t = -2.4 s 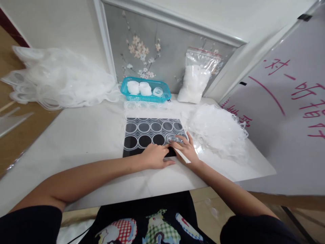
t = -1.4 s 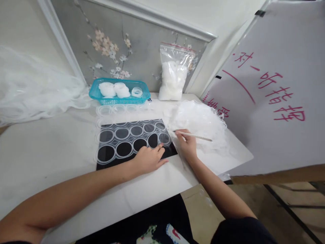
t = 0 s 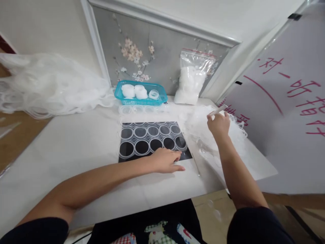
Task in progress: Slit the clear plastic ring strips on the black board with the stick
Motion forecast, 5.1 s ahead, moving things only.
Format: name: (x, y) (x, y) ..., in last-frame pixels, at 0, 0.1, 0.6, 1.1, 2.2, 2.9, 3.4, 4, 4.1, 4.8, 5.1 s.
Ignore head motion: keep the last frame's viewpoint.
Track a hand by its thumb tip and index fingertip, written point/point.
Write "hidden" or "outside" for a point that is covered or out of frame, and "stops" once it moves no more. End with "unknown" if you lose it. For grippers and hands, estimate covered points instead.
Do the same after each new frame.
flat pale wooden stick: (218, 110) (216, 116) (193, 146) (211, 149) (145, 143) (168, 131) (163, 145) (164, 147) (164, 147) (182, 143) (174, 143)
translucent plastic sheet of rings: (152, 131) (152, 131) (151, 133) (151, 144) (148, 145) (146, 146) (151, 145) stops
left hand: (183, 168)/(176, 163) (176, 168)/(172, 163) (126, 159)/(122, 161) (126, 172)/(121, 176) (127, 177)/(127, 169) (129, 171)/(130, 167) (143, 173)/(145, 161) (142, 173)/(145, 161) (142, 173)/(145, 161) (144, 169)/(145, 164) (152, 171)/(153, 162)
right hand: (209, 114)/(209, 114) (205, 118)/(205, 119) (180, 148)/(177, 150) (187, 148)/(185, 150) (130, 156)/(129, 157) (151, 131)/(148, 132) (146, 153)/(144, 155) (147, 154)/(145, 155) (147, 154)/(145, 156) (167, 143)/(164, 144) (164, 146)/(162, 148)

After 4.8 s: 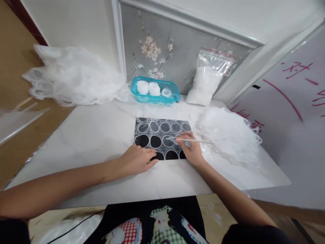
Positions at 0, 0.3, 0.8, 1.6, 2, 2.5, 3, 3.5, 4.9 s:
flat pale wooden stick: (194, 140) (186, 140) (188, 142) (216, 121) (191, 140) (197, 143) (219, 129) (214, 142) hidden
left hand: (155, 161)/(156, 157) (163, 164)/(163, 156) (164, 164)/(168, 153) (166, 161)/(168, 153) (179, 161)/(179, 147) (178, 160)/(179, 149) (183, 157)/(182, 150) (191, 160)/(190, 147) (140, 113)/(139, 112)
right hand: (179, 139)/(176, 140) (176, 142)/(174, 143) (174, 145)/(172, 146) (199, 120)/(194, 122) (184, 142)/(180, 143) (184, 145)/(180, 146) (205, 128)/(200, 129) (197, 141)/(192, 143) unknown

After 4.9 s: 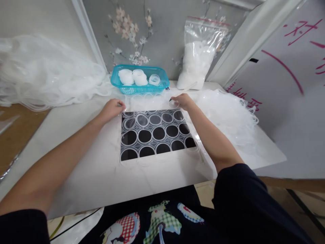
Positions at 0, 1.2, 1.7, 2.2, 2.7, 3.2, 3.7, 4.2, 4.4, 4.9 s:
flat pale wooden stick: hidden (173, 115) (160, 123) (174, 112) (174, 112) (243, 104) (169, 121) (171, 119) stops
translucent plastic sheet of rings: (156, 128) (152, 122) stops
left hand: (125, 108)/(123, 107) (137, 128)/(138, 129) (141, 128)/(141, 131) (140, 128)/(140, 132) (138, 127)/(137, 132) (136, 127)/(134, 131) (140, 129)/(139, 131) stops

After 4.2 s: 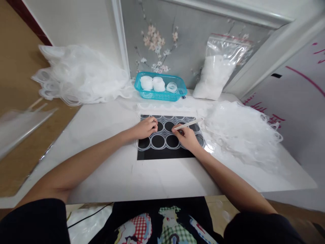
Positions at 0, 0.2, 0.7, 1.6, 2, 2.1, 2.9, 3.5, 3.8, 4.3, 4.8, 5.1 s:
flat pale wooden stick: (188, 124) (188, 124) (188, 124) (182, 117) (153, 121) (153, 121) (177, 91) (192, 92) (176, 115) (171, 121) (167, 115) (196, 102)
left hand: (157, 129)/(155, 132) (156, 129)/(155, 132) (155, 129)/(154, 132) (153, 125)/(153, 128) (140, 143)/(142, 139) (141, 145)/(143, 140) (139, 144)/(141, 144) (146, 143)/(145, 132) (146, 142)/(146, 133) (151, 149)/(152, 136) (150, 148)/(153, 136) (150, 144)/(151, 136)
right hand: (173, 129)/(172, 132) (173, 129)/(172, 132) (174, 129)/(173, 132) (164, 125)/(164, 127) (143, 127)/(143, 130) (143, 128)/(143, 130) (160, 103)/(155, 106) (171, 92)/(168, 94) (160, 119)/(159, 122) (156, 128)/(155, 130) (165, 115)/(161, 115) (182, 107)/(179, 108)

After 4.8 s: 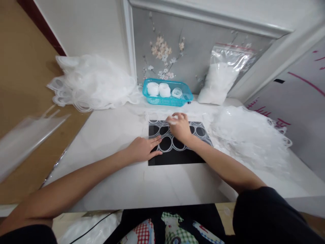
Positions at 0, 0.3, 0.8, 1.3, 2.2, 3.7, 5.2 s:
flat pale wooden stick: (175, 119) (205, 107) (192, 127) (191, 128) (185, 140) (200, 127) (211, 127)
left hand: (160, 153)/(162, 140) (161, 148)/(161, 140) (178, 150)/(174, 138) (177, 151)/(174, 139) (176, 151)/(174, 139) (188, 148)/(187, 138) (201, 146)/(198, 137)
right hand: (174, 119)/(169, 119) (190, 111)/(187, 113) (178, 133)/(176, 134) (178, 133)/(177, 134) (176, 137)/(173, 138) (190, 130)/(188, 131) (202, 128)/(200, 130)

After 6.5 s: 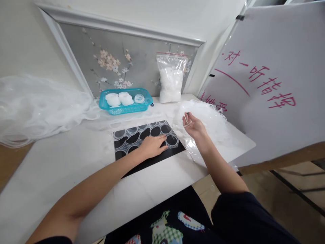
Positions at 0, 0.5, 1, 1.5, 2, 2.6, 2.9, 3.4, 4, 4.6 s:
flat pale wooden stick: (188, 124) (188, 132) (183, 136) (209, 104) (184, 132) (173, 140) (173, 141) (177, 152) (172, 142) (185, 117)
left hand: (167, 146)/(167, 139) (176, 160)/(170, 151) (178, 160)/(172, 148) (179, 160)/(173, 151) (163, 167)/(161, 154) (165, 167)/(165, 154) stops
right hand: (186, 111)/(189, 114) (174, 136)/(173, 140) (173, 141)/(174, 147) (189, 110)/(186, 112) (189, 117)/(188, 119) (163, 146)/(163, 149) (164, 147)/(162, 149) (170, 142)/(164, 141) (165, 147)/(163, 148) (171, 124)/(169, 126)

